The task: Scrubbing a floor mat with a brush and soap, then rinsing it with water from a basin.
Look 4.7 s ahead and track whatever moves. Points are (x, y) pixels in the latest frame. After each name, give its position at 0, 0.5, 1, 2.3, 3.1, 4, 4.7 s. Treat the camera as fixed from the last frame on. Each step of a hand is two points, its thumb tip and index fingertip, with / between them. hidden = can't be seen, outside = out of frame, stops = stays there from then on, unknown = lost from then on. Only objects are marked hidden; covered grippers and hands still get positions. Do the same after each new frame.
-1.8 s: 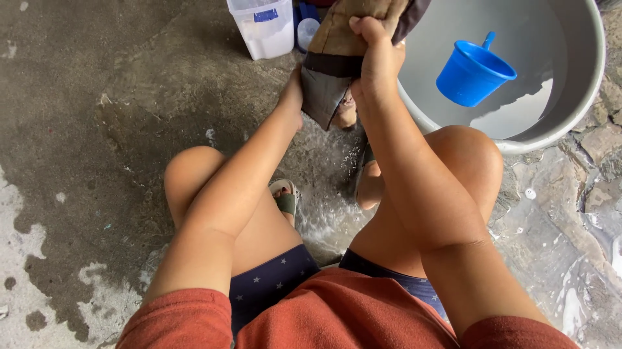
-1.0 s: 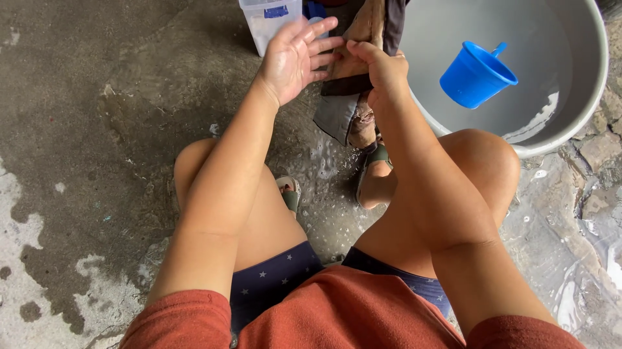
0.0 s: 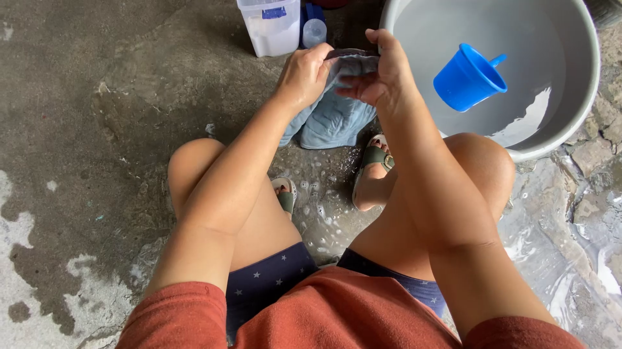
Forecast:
light blue and brown floor mat: (335, 107) (347, 99) (341, 80) (312, 70) (356, 115) (375, 76) (333, 94)
blue plastic water dipper: (467, 79) (467, 79) (467, 79) (467, 79) (467, 79) (430, 53) (433, 48)
left hand: (328, 58)/(333, 54) (319, 104)/(313, 93) (310, 36)/(317, 41) (266, 25)/(266, 28) (378, 86)/(369, 62) (391, 35)/(383, 32) (360, 106)/(359, 100)
right hand: (369, 35)/(349, 52) (387, 37)/(384, 41) (409, 11)/(388, 27) (345, 21)/(357, 52) (405, 28)/(415, 26) (424, 91)/(441, 95) (417, 92)/(424, 103)

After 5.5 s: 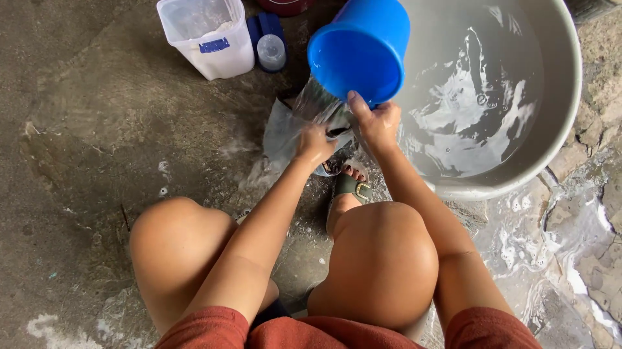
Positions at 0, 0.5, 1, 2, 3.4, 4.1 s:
light blue and brown floor mat: (292, 134) (321, 131) (305, 137) (306, 135) (322, 135) (315, 129)
blue plastic water dipper: (361, 50) (433, 84) (411, 65) (381, 63) (469, 59) (471, 52)
left hand: (337, 141)/(334, 122) (334, 125)/(325, 118) (312, 120)/(308, 131) (308, 128)/(311, 119) (353, 146)/(321, 111) (304, 144)/(310, 133)
right hand: (353, 96)/(354, 103) (416, 120)/(431, 116) (392, 99)/(394, 108) (368, 104)/(381, 121) (352, 135)/(354, 127) (438, 72)/(437, 81)

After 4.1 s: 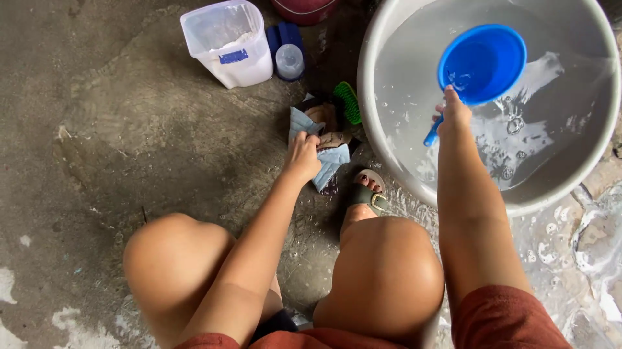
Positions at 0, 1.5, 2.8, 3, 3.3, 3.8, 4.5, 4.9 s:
light blue and brown floor mat: (323, 141) (328, 142) (330, 152) (331, 150) (328, 169) (304, 186) (344, 172) (321, 170)
blue plastic water dipper: (482, 65) (429, 100) (429, 94) (534, 235) stops
left hand: (311, 156)/(317, 145) (316, 132)/(321, 124) (316, 124)/(322, 120) (317, 97)/(330, 95) (308, 82)/(331, 85) (274, 143)/(272, 103) (297, 167)/(305, 115) (344, 217)/(322, 115)
right hand: (449, 84)/(448, 93) (423, 140)/(448, 126) (395, 122)/(418, 118) (372, 176)/(377, 71) (335, 145)/(346, 96) (308, 142)/(318, 118) (382, 118)/(374, 106) (351, 113)/(335, 97)

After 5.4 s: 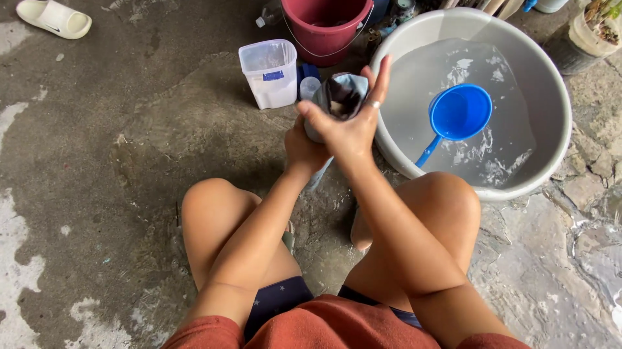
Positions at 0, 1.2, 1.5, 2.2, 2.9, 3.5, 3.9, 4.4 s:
light blue and brown floor mat: (332, 111) (344, 128) (342, 119) (345, 136) (343, 126) (308, 130) (310, 120) (329, 105)
left hand: (339, 133)/(317, 118) (382, 160)/(320, 132) (355, 127)/(297, 106) (337, 164)/(342, 138) (344, 172)/(350, 149) (297, 120)/(309, 95) (321, 120)/(321, 111) (341, 133)/(316, 88)
right hand: (303, 106)/(389, 61) (371, 87)/(377, 90) (367, 88)/(379, 90) (379, 107)/(376, 90) (383, 73)/(372, 71) (341, 138)/(296, 145) (298, 155)/(295, 138) (306, 130)/(309, 121)

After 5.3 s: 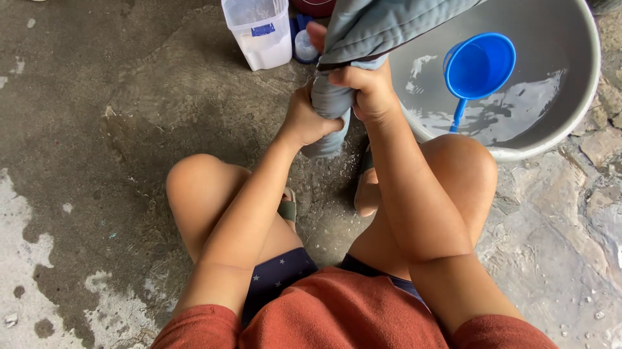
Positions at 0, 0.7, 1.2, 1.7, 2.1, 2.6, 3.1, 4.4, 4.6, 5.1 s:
light blue and brown floor mat: (348, 58) (341, 76) (411, 54) (368, 42) (353, 62) (300, 51) (293, 74) (384, 46) (412, 52) (392, 48)
left hand: (342, 117)/(334, 84) (344, 146)/(350, 93) (362, 106)/(306, 77) (339, 123)/(338, 94) (342, 135)/(338, 88) (298, 103)/(315, 79) (306, 81)/(303, 67) (302, 71)/(292, 26) (354, 132)/(317, 43) (338, 120)/(335, 97)
right hand: (341, 82)/(327, 28) (338, 75)/(332, 58) (391, 39)/(383, 42) (358, 58)/(357, 39) (361, 40)/(348, 40) (363, 52)/(316, 73) (290, 151)/(287, 122) (354, 47)/(344, 46) (367, 42)/(360, 39) (323, 77)/(336, 31)

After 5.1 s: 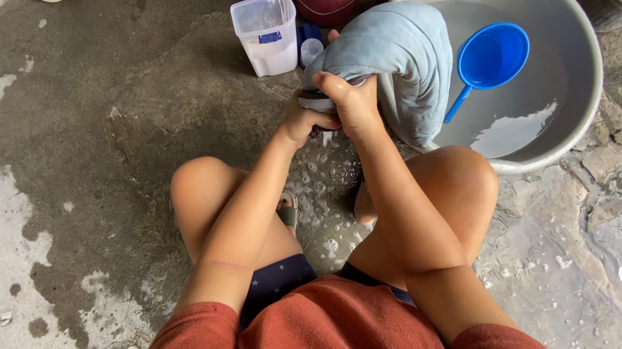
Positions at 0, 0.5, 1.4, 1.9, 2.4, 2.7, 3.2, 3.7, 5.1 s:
light blue and brown floor mat: (389, 53) (395, 50) (384, 62) (359, 64) (324, 76) (296, 108) (300, 77) (336, 134) (324, 125)
blue plastic water dipper: (493, 56) (493, 56) (493, 56) (493, 56) (493, 56) (493, 56) (493, 56) (493, 56) (443, 51)
left hand: (337, 123)/(334, 101) (320, 96)/(335, 81) (308, 89)/(322, 84) (321, 91)/(315, 55) (263, 56)/(268, 58) (242, 51)/(247, 74) (251, 49)/(257, 57) (313, 101)/(308, 105) (286, 113)/(272, 118)
right hand: (322, 80)/(335, 36) (345, 50)/(345, 42) (320, 75)/(333, 64) (362, 26)/(340, 36) (292, 75)/(284, 75) (314, 109)/(312, 113) (340, 77)/(339, 76) (338, 91)/(349, 72) (438, 108)/(442, 100)

